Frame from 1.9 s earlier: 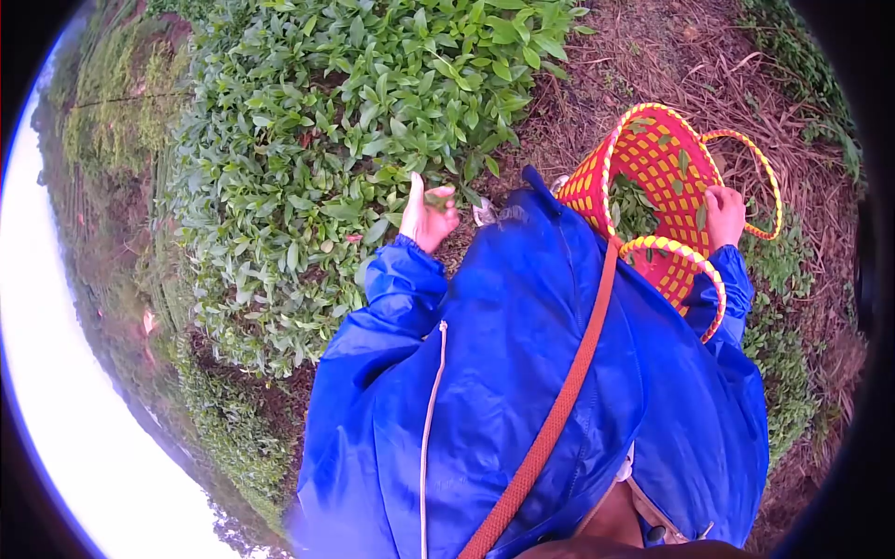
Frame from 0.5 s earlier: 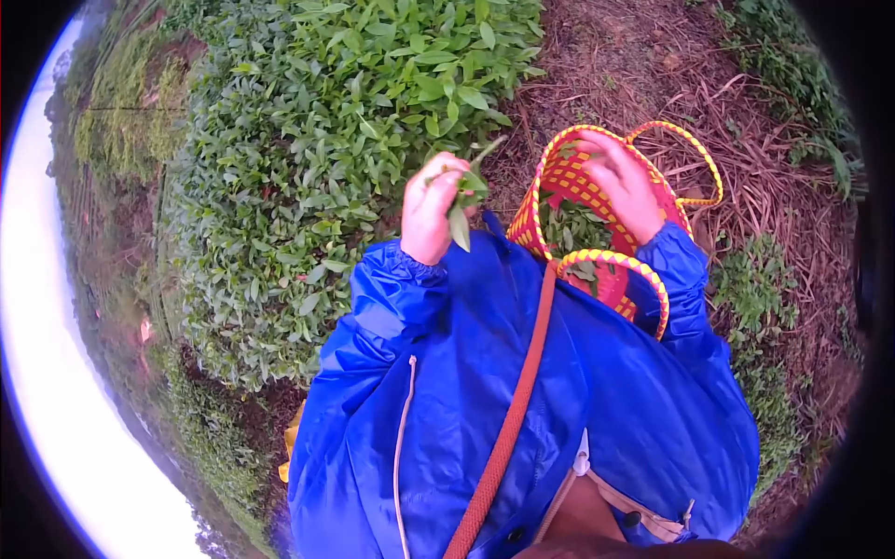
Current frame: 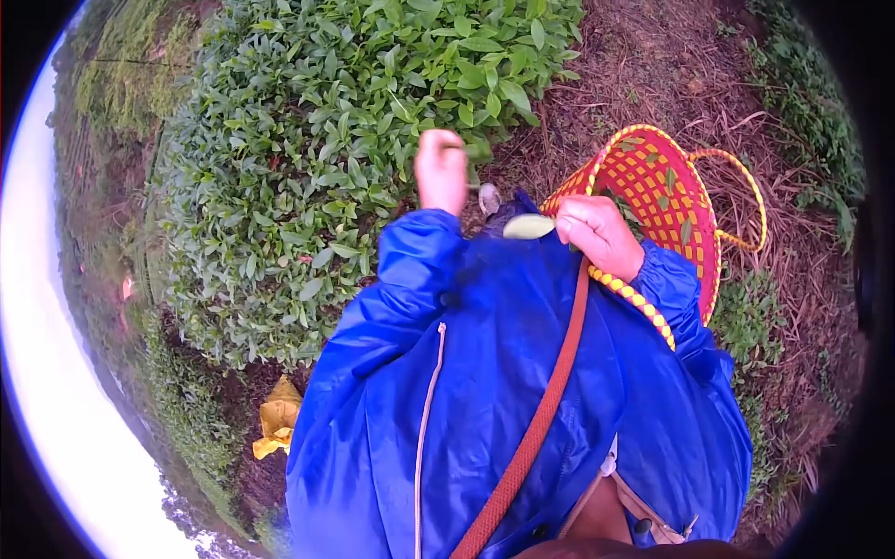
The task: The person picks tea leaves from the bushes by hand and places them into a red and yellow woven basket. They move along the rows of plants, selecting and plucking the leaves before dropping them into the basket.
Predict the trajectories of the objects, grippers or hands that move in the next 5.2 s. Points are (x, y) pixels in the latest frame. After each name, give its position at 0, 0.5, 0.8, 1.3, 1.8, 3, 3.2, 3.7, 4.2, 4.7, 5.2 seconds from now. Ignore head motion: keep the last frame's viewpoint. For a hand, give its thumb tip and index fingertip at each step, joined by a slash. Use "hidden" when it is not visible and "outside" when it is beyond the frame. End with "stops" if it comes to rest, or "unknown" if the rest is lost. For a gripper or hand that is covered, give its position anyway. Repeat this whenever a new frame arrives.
red and yellow woven basket: (646, 217) (615, 168) (599, 149) (582, 136) (646, 187) (648, 203) (652, 203) (676, 227) (686, 220) (673, 205) (666, 211)
tea sprig with a pale leaf: (534, 226) (527, 156) (508, 156) (485, 154) (773, 140) hidden hidden hidden hidden hidden hidden
bunch of tea leaves: hidden hidden hidden hidden hidden hidden (445, 216) (474, 196) (505, 177) hidden hidden
left hand: (459, 157)/(461, 149) (436, 125)/(437, 128) (415, 228)/(416, 230) (427, 241)/(434, 239) (425, 133)/(438, 141) (421, 183)/(427, 191) (441, 193)/(449, 189) (461, 127)/(474, 130) (493, 176)/(495, 184) (412, 215)/(406, 220) (443, 177)/(459, 187)
right hand: (564, 219)/(573, 230) (544, 161)/(539, 163) (526, 155)/(523, 155) (515, 155)/(508, 142) (780, 166)/(783, 157) (705, 196)/(721, 171) (711, 200)/(729, 176) (719, 230)/(736, 205) (729, 216)/(743, 194) (714, 192)/(725, 166) (706, 196)/(717, 169)

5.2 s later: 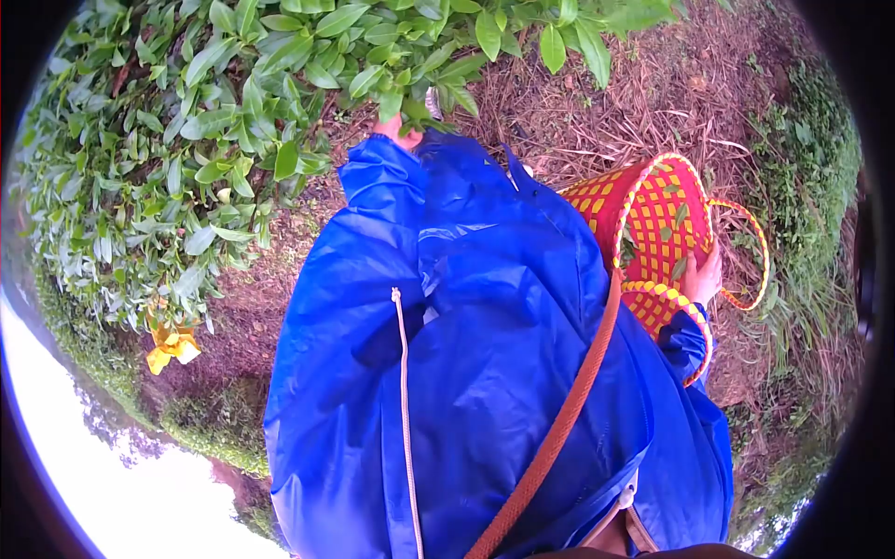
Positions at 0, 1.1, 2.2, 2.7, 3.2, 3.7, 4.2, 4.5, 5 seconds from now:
red and yellow woven basket: (646, 235) (645, 249) (642, 253) (650, 245) (657, 225) (653, 209) (650, 225) (650, 234) (644, 223)
bunch of tea leaves: hidden (418, 158) (439, 95) (413, 164) (425, 109) (420, 146) (551, 29) (566, 10) (419, 86)
left hand: (392, 84)/(409, 102) (402, 124)/(406, 120) (417, 53)/(423, 55) (394, 121)/(409, 128) (416, 74)/(426, 83) (420, 94)/(431, 98) outside/(565, 3) outside (447, 59)/(431, 53)
right hand: (693, 253)/(718, 240) (687, 273)/(711, 265) (683, 280)/(708, 270) (698, 286)/(728, 280) (690, 278)/(721, 274) (695, 262)/(725, 256) (683, 276)/(714, 273) (675, 287)/(706, 285) (685, 267)/(717, 264)

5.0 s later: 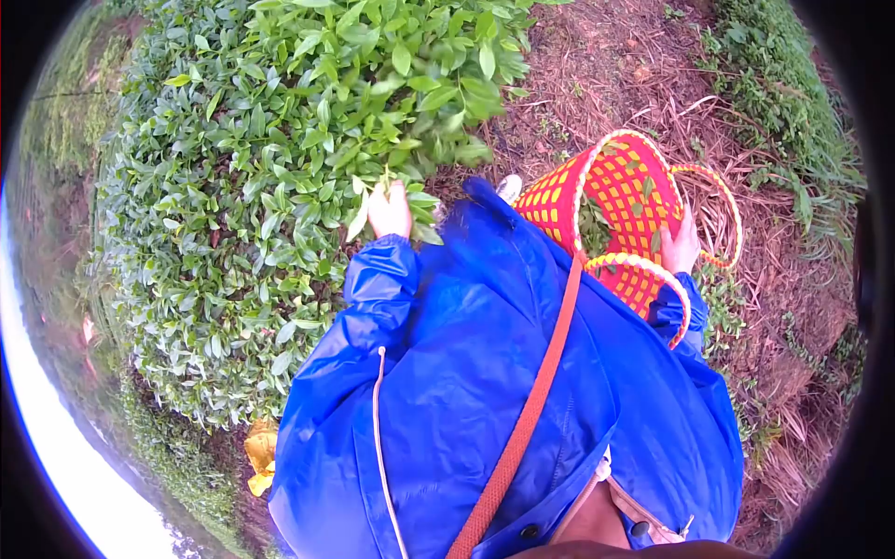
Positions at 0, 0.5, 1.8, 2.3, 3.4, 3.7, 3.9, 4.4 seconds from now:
red and yellow woven basket: (610, 217) (612, 206) (611, 180) (579, 165) (588, 170) (595, 180) (590, 174) (588, 173)
bunch of tea leaves: (392, 203) (456, 184) (457, 77) hidden hidden hidden hidden hidden
bunch of tea leaves: hidden hidden hidden hidden hidden (272, 194) (259, 226) (337, 183)
left hand: (397, 181)/(391, 181) (490, 174)/(489, 177) (430, 55)/(431, 50) (421, 124)/(421, 120) (272, 153)/(247, 151) (262, 176)/(273, 192) (247, 200)/(262, 213) (336, 184)/(331, 175)
right hand: (665, 228)/(689, 205) (640, 191)/(648, 162) (776, 110)/(773, 95) (699, 187)/(696, 181) (687, 201)/(683, 194) (688, 219)/(685, 213) (684, 209)/(681, 203) (683, 205)/(680, 199)

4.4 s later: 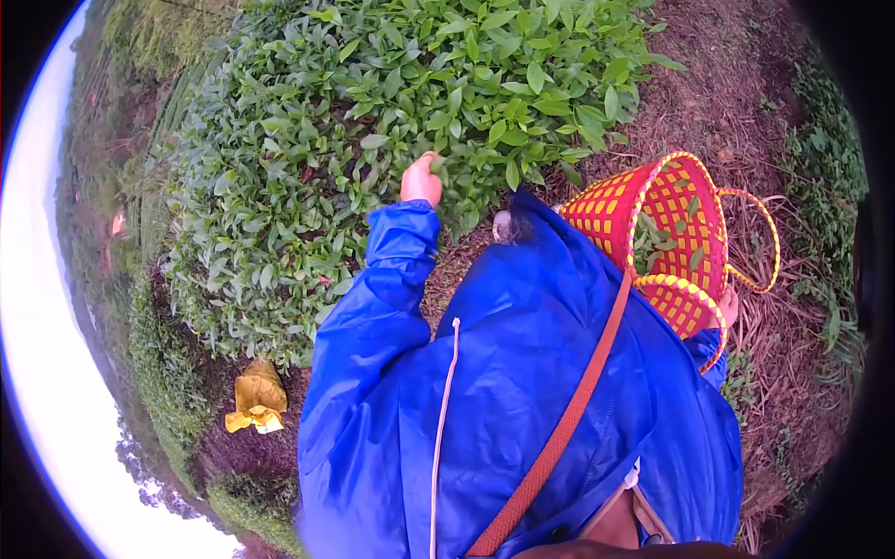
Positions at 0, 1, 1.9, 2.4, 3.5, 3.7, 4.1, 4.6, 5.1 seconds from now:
red and yellow woven basket: (654, 235) (657, 243) (645, 230) (651, 238) (653, 225) (655, 233) (654, 232) (660, 225) (655, 214)
bunch of tea leaves: (438, 168) (403, 133) (424, 180) (481, 94) (382, 95) (380, 111) (411, 142) (431, 106) (296, 151)
left hand: (437, 169)/(435, 160) (407, 114)/(408, 125) (436, 165)/(439, 178) (480, 107)/(472, 86) (393, 95)/(379, 83) (388, 97)/(393, 105) (420, 133)/(420, 146) (441, 96)/(442, 106) (307, 149)/(290, 140)
right hand: (728, 290)/(726, 284) (726, 291)/(723, 287) (722, 269)/(718, 265) (728, 273)/(724, 269) (726, 280)/(725, 275) (725, 290)/(725, 286) (728, 288)/(728, 282) (728, 283)/(726, 278) (728, 271)/(726, 266)

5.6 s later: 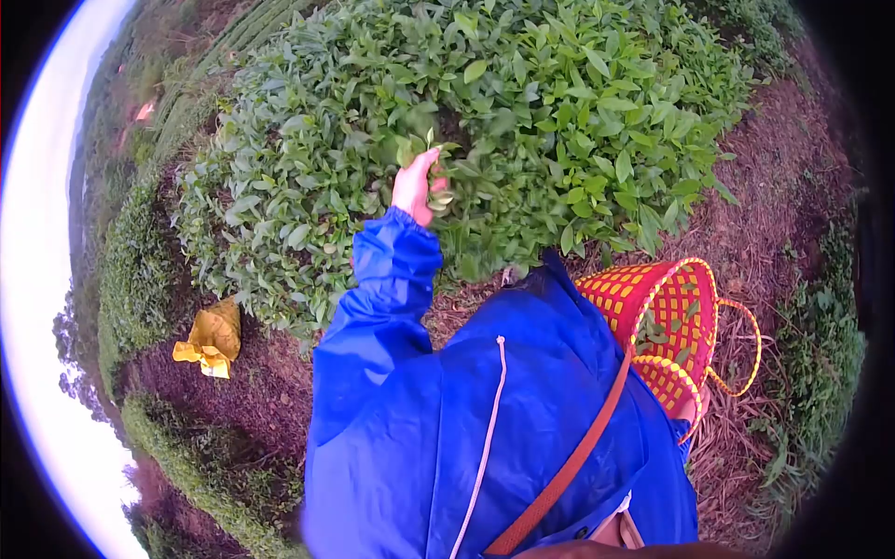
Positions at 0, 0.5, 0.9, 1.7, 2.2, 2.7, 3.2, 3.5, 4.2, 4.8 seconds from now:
red and yellow woven basket: (660, 324) (655, 316) (655, 330) (649, 345) (671, 346) (658, 301) hidden hidden hidden hidden
bunch of tea leaves: (428, 168) (418, 138) (416, 156) (395, 126) (710, 289) hidden hidden hidden hidden hidden
left hand: (432, 145)/(435, 149) (420, 147)/(407, 122) (426, 152)/(424, 151) (387, 102)/(401, 112) (681, 306)/(696, 269) (508, 197)/(507, 206) (302, 159)/(299, 157) (312, 154)/(318, 153) (337, 148)/(341, 132) (308, 156)/(315, 134)
right hand: (702, 390)/(701, 386) (710, 375)/(709, 369) (701, 393)/(701, 387) (696, 404)/(696, 401) (714, 356)/(712, 353) (713, 348)/(711, 347) unknown

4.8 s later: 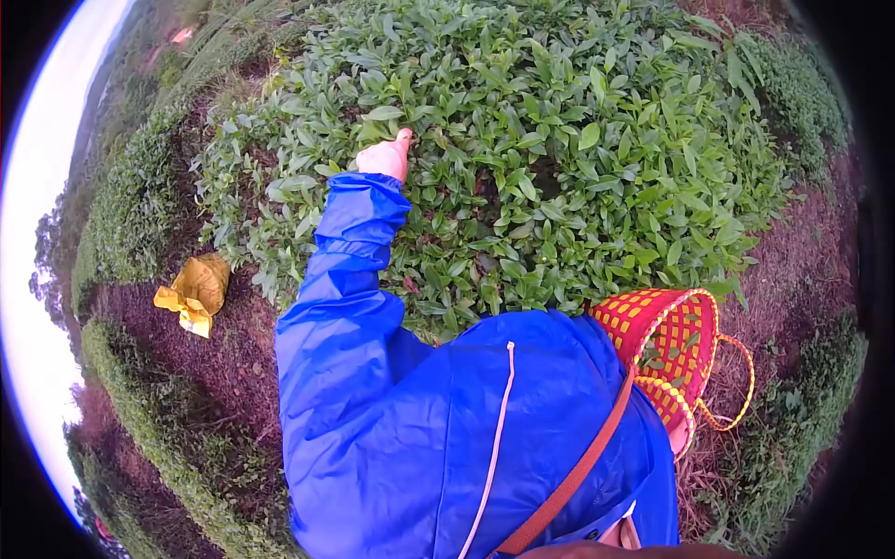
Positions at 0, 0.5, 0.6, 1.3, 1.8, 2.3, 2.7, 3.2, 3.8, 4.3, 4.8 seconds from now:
small tea shoot: hidden (531, 198) (579, 227) hidden hidden hidden hidden hidden hidden hidden hidden
small bunch of tea shoots: hidden hidden hidden hidden (365, 150) (397, 127) (300, 155) (344, 176) (352, 113) (264, 55) hidden
left hand: (395, 155)/(407, 133) (534, 232)/(537, 225) (575, 261)/(579, 254) (391, 151)/(392, 137) (355, 123)/(360, 142) (403, 128)/(394, 133) (312, 148)/(315, 150) (338, 161)/(344, 168) (352, 112)/(345, 108) (270, 60)/(279, 63) (304, 102)/(301, 101)

